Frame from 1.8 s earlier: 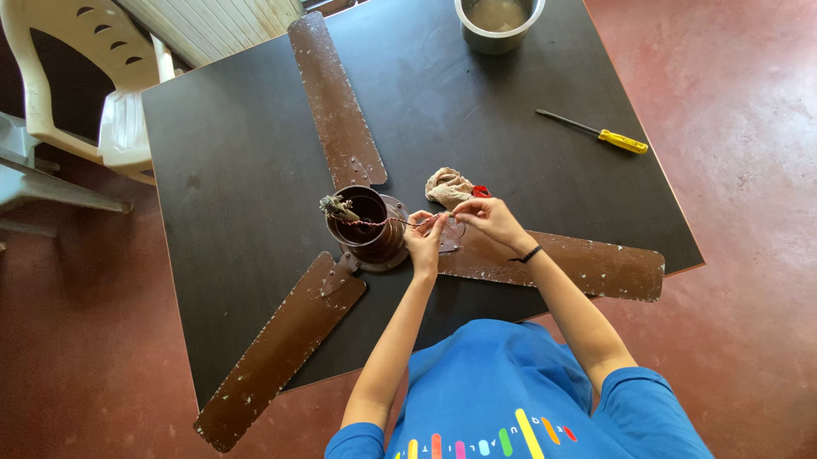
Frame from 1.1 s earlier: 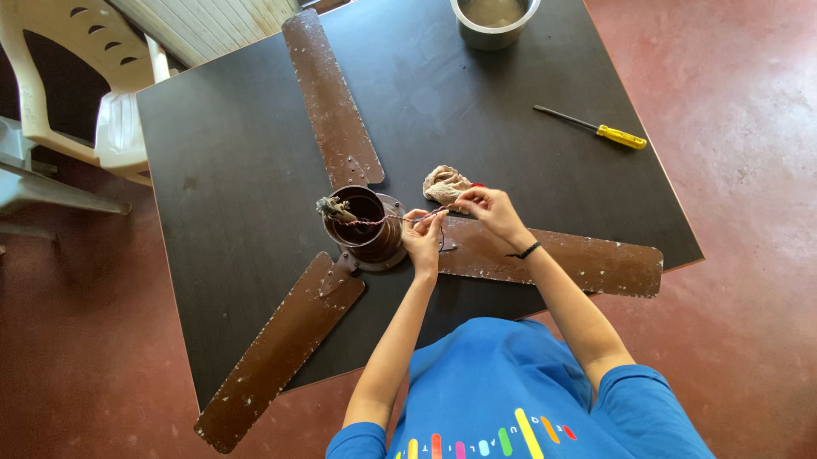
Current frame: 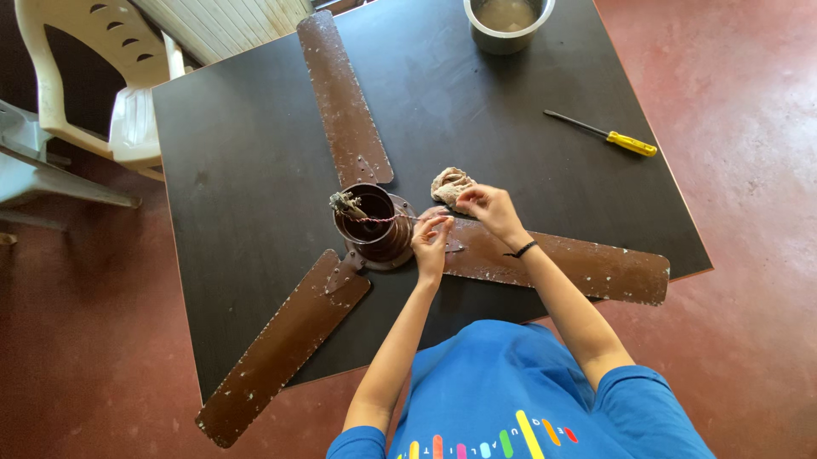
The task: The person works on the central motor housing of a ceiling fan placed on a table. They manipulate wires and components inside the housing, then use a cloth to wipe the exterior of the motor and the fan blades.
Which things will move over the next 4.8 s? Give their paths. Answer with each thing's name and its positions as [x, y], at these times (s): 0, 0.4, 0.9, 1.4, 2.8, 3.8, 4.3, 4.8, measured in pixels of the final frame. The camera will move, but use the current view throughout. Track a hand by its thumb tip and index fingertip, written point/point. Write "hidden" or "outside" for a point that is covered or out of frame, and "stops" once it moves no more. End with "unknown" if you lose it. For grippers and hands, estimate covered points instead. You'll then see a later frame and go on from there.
twisted electrical wires: [411, 218] [403, 219] [407, 216] [404, 214] [406, 212] [402, 213] [404, 211] [394, 219]
left hand: [450, 221]/[448, 217] [442, 217]/[441, 214] [446, 218]/[443, 214] [435, 215]/[424, 213] [430, 209]/[429, 205] [427, 206]/[426, 209] [429, 207]/[429, 204] [428, 206]/[432, 203]
right hand: [460, 203]/[460, 200] [450, 225]/[445, 217] [454, 215]/[452, 211] [454, 203]/[454, 197] [438, 209]/[435, 202] [434, 212]/[432, 201] [436, 203]/[436, 196] [442, 212]/[435, 207]

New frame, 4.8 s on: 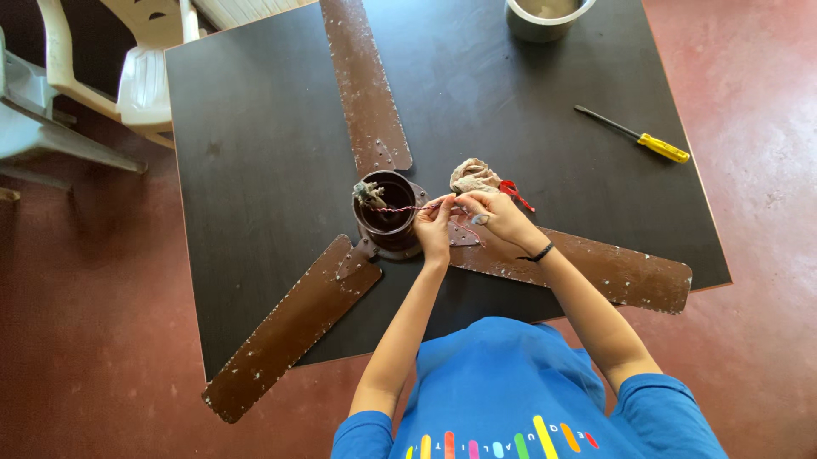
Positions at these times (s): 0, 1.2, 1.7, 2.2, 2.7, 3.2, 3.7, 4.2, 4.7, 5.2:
left hand: [450, 198]/[453, 195] [456, 207]/[459, 190] [454, 215]/[447, 209] [462, 209]/[463, 203] [454, 220]/[462, 213] [450, 212]/[455, 204] [455, 213]/[457, 201] [445, 213]/[456, 213] [442, 204]/[450, 196] [445, 222]/[448, 215]
right hand: [464, 205]/[457, 200] [460, 212]/[463, 198] [473, 186]/[470, 181] [467, 212]/[466, 204] [479, 191]/[473, 183] [464, 210]/[463, 203] [474, 198]/[470, 191] [468, 202]/[466, 194] [461, 222]/[461, 212] [466, 186]/[471, 182]

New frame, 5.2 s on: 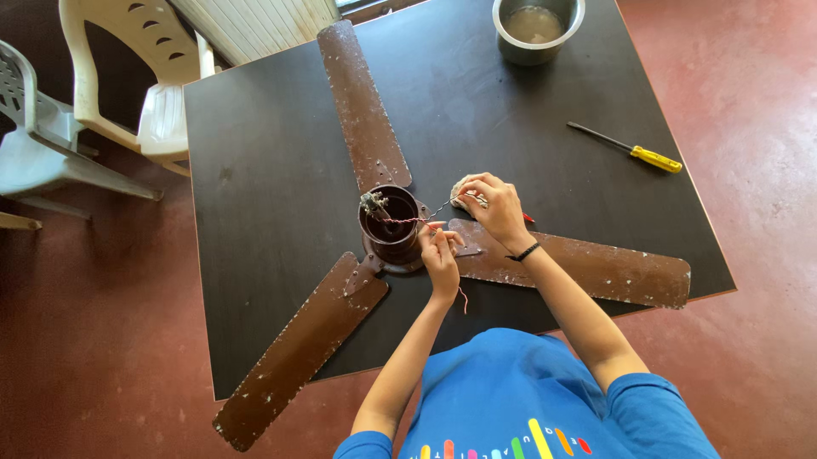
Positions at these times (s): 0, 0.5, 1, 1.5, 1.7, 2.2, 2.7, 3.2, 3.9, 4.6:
twisted electrical wires: [424, 219] [417, 216] [424, 211] [415, 217] [414, 218] [418, 218] [407, 220] [382, 236] [363, 230] [344, 224]
left hand: [441, 232]/[444, 226] [437, 211]/[449, 204] [434, 228]/[430, 221] [439, 213]/[448, 207] [436, 214]/[445, 208] [431, 223]/[441, 220] [421, 220]/[429, 211] [382, 246]/[382, 246] [358, 244]/[361, 246] [314, 239]/[310, 226]
right hand: [459, 197]/[463, 192] [465, 213]/[455, 214] [469, 186]/[468, 178] [463, 222]/[459, 217] [461, 221]/[460, 214] [467, 193]/[466, 188] [443, 227]/[437, 222] [415, 221]/[411, 215] [362, 255]/[365, 249] [332, 240]/[332, 234]

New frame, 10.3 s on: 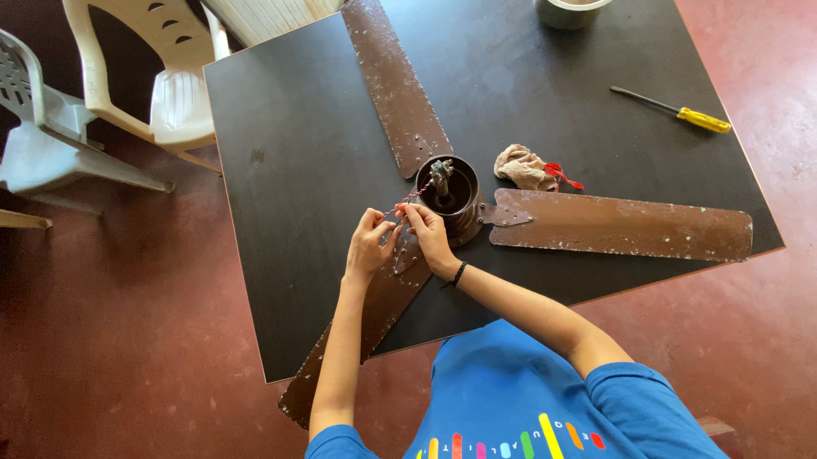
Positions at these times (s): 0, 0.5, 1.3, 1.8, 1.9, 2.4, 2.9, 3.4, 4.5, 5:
twisted electrical wires: [403, 204] [406, 204] [406, 203] [406, 208] [404, 209] [401, 172] [438, 153] [436, 144] [450, 145] [436, 152]
left hand: [400, 227]/[394, 224] [389, 215]/[386, 218] [386, 214]/[377, 199] [398, 221]/[395, 216] [398, 223]/[395, 218] [381, 173]/[379, 160] [436, 133]/[442, 123] [423, 143]/[443, 131] [442, 162]/[448, 162] [436, 159]/[440, 162]
right hand: [411, 210]/[397, 209] [405, 214]/[398, 212] [407, 213]/[397, 212] [414, 210]/[402, 213] [410, 213]/[401, 216] [440, 218]/[432, 228] [443, 169]/[436, 166] [447, 169]/[440, 156] [446, 160]/[446, 152] [453, 160]/[449, 154]

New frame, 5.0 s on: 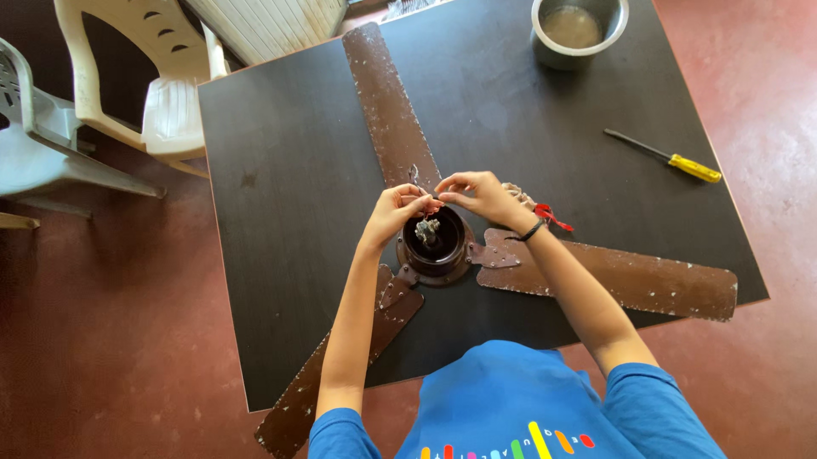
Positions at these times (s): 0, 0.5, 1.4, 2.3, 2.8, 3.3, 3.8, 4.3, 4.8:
brown three-blade ceiling fan: [435, 245] [435, 245] [435, 245] [437, 242] [445, 240] [451, 232] [457, 230] [455, 239] [448, 243]
twisted electrical wires: [426, 193] [437, 191] [423, 185] [434, 177] [456, 210] [454, 204] [454, 204] hidden hidden
crumpled beige cloth: [518, 198] [518, 198] [518, 198] [518, 198] [518, 198] [501, 195] [519, 187] [436, 224] [428, 204]
left hand: [427, 196]/[431, 198] [442, 206]/[444, 210] [426, 198]/[417, 197] [428, 191]/[423, 193] [459, 185]/[452, 174] [427, 202]/[414, 157] [428, 207]/[429, 161] [431, 203]/[435, 169] [432, 203]/[439, 177]
right hand: [444, 198]/[441, 191] [431, 183]/[439, 176] [455, 217]/[457, 212] [439, 223]/[444, 219] [466, 218]/[467, 215] [504, 212]/[501, 184] [526, 174]/[517, 163] [431, 223]/[409, 211] [436, 215]/[436, 208]

